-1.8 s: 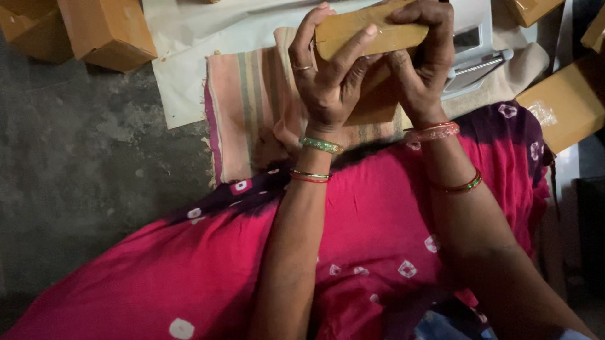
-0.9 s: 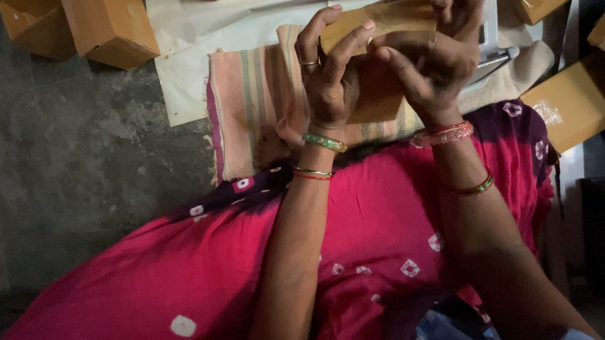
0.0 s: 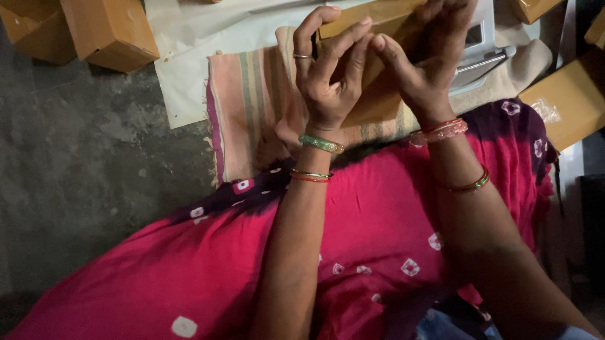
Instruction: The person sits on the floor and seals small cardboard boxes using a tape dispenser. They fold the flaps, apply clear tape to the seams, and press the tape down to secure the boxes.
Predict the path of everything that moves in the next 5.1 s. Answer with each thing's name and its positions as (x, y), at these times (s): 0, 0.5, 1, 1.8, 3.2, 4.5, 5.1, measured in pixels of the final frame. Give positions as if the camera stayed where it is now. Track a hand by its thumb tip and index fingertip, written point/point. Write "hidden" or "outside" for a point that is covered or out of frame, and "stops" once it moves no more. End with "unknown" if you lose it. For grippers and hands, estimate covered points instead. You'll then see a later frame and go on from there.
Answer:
strip of clear tape: hidden hidden hidden (470, 33) (490, 64) (359, 40) (363, 45)
left hand: (370, 41)/(362, 22) (343, 42)/(342, 19) (362, 44)/(322, 13) (358, 57)/(351, 34) (349, 46)/(337, 37) (344, 45)/(343, 29) (371, 56)/(340, 36)
right hand: (387, 39)/(423, 18) (398, 25)/(411, 15) (397, 33)/(406, 12) (485, 43)/(499, 45) (494, 74)/(501, 71) (365, 39)/(382, 32) (366, 41)/outside

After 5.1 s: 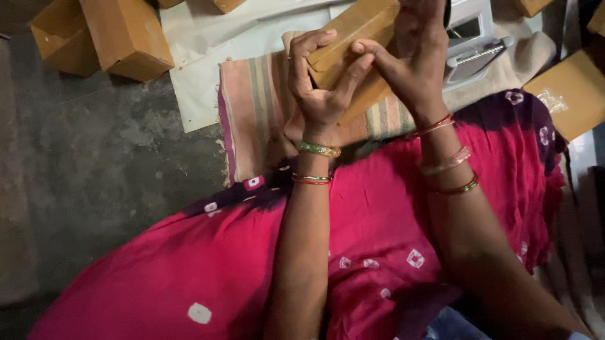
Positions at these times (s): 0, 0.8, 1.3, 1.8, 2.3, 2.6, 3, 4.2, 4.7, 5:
small brown cardboard box: (355, 57) (358, 62) (354, 83) (346, 81) (326, 71) (328, 62) (370, 77) (361, 74) stops
left hand: (361, 58)/(331, 40) (329, 53)/(308, 27) (284, 40)/(305, 33) (296, 33)/(299, 36) (269, 72)/(272, 75) (272, 63)/(273, 61) (307, 66)/(308, 61) (350, 58)/(334, 38) stops
right hand: (356, 44)/outside (369, 43)/outside (344, 74)/(373, 5) (348, 77)/(373, 13) (398, 53)/(408, 32) (391, 80)/(390, 28) (378, 86)/(385, 36) (413, 51)/(437, 10) (493, 35)/(508, 35) (494, 26)/(505, 19)

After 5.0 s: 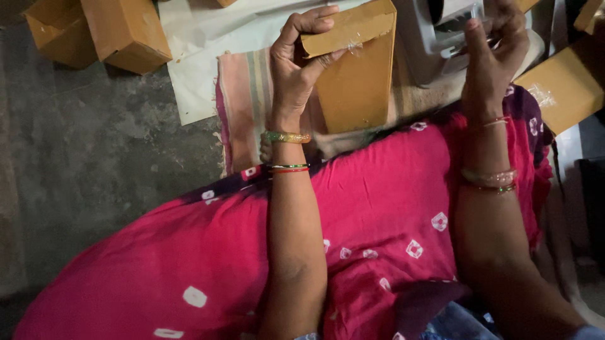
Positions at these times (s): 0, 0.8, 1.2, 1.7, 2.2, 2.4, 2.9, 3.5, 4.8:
strip of clear tape: (473, 13) (482, 33) (478, 37) (466, 58) (487, 67) (480, 61) (372, 77) (340, 46) (355, 42)
left hand: (343, 51)/(327, 29) (337, 46)/(323, 26) (337, 45)/(323, 24) (339, 43)/(325, 20) (338, 42)/(324, 23) (341, 46)/(327, 26) (330, 38)/(328, 35) (329, 41)/(332, 28) (350, 49)/(338, 28)
right hand: (473, 25)/(483, 18) (495, 36)/(498, 38) (504, 39)/(505, 34) (467, 60)/(469, 62) (496, 63)/(501, 62) (487, 64)/(492, 67) (388, 62)/(395, 59) (347, 49)/(406, 21) (361, 43)/(392, 7)

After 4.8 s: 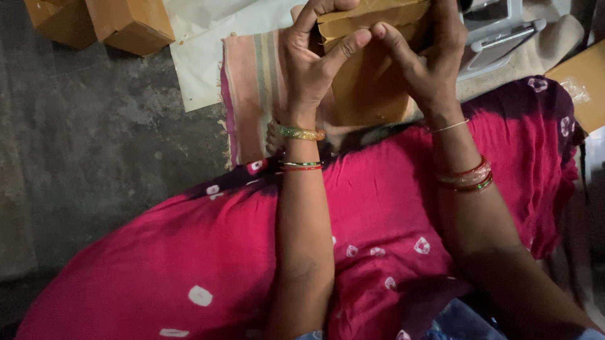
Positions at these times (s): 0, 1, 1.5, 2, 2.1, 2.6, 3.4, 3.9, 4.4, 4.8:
small brown cardboard box: (373, 57) (378, 55) (378, 66) (383, 58) (384, 58) (381, 58) (337, 42) (329, 50) (336, 45) (341, 48)
left hand: (366, 38)/(354, 12) (341, 13)/outside (315, 20)/outside (346, 17)/(341, 9) (343, 16)/(340, 9) (329, 13)/(328, 12) (316, 57)/(274, 55) (314, 48)/(289, 38) (324, 41)/(301, 28) (323, 39)/(296, 26)
right hand: (379, 29)/outside (414, 14)/outside (435, 1)/outside outside outside outside (395, 35)/(415, 31) (338, 34)/outside (344, 34)/outside (336, 21)/outside

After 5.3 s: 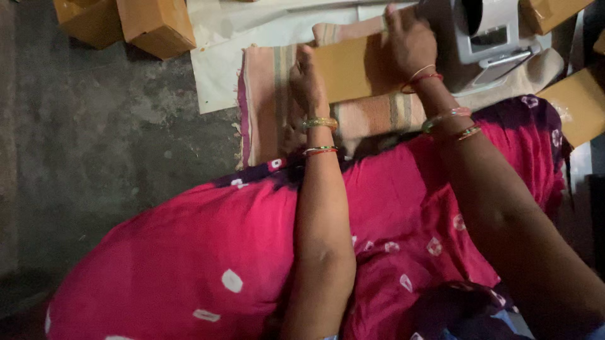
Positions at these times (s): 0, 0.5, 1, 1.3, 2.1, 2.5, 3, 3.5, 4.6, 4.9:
small brown cardboard box: (357, 68) (372, 70) (371, 82) (373, 82) (361, 78) (363, 64) (364, 68) (367, 68) (365, 66) (364, 72)
left hand: (308, 48)/(310, 64) (317, 71)/(306, 58) (344, 52)/(300, 48) (351, 46)/(312, 35) (324, 66)/(301, 88) (293, 53)/(310, 62) (328, 61)/(319, 59) (319, 57)/(323, 69) (326, 69)/(309, 50) (348, 54)/(316, 50)
right hand: (389, 11)/(398, 18) (428, 37)/(427, 32) (372, 61)/(383, 20) (370, 52)/(376, 13) (382, 68)/(418, 24) (428, 26)/(445, 9) (378, 55)/(437, 15) (417, 36)/(466, 8) (415, 43)/(446, 15) (366, 49)/(444, 11)

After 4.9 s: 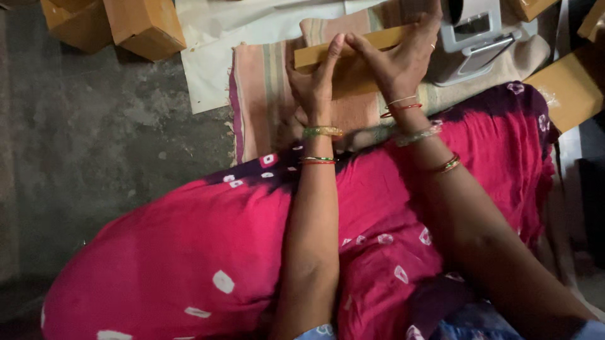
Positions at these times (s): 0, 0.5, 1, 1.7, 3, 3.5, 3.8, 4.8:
left hand: (338, 45)/(306, 40) (296, 54)/(303, 51) (299, 77)/(301, 58) (305, 62)/(303, 52) (300, 54)/(299, 66) (286, 62)/(294, 55) (286, 57)/(296, 52) (272, 54)/(285, 46)
right hand: (357, 38)/outside (421, 29)/(459, 4) (421, 57)/(445, 18) (360, 47)/(377, 8) (367, 55)/(382, 32) (412, 34)/(399, 18) (417, 33)/(402, 20) (410, 47)/(411, 36)

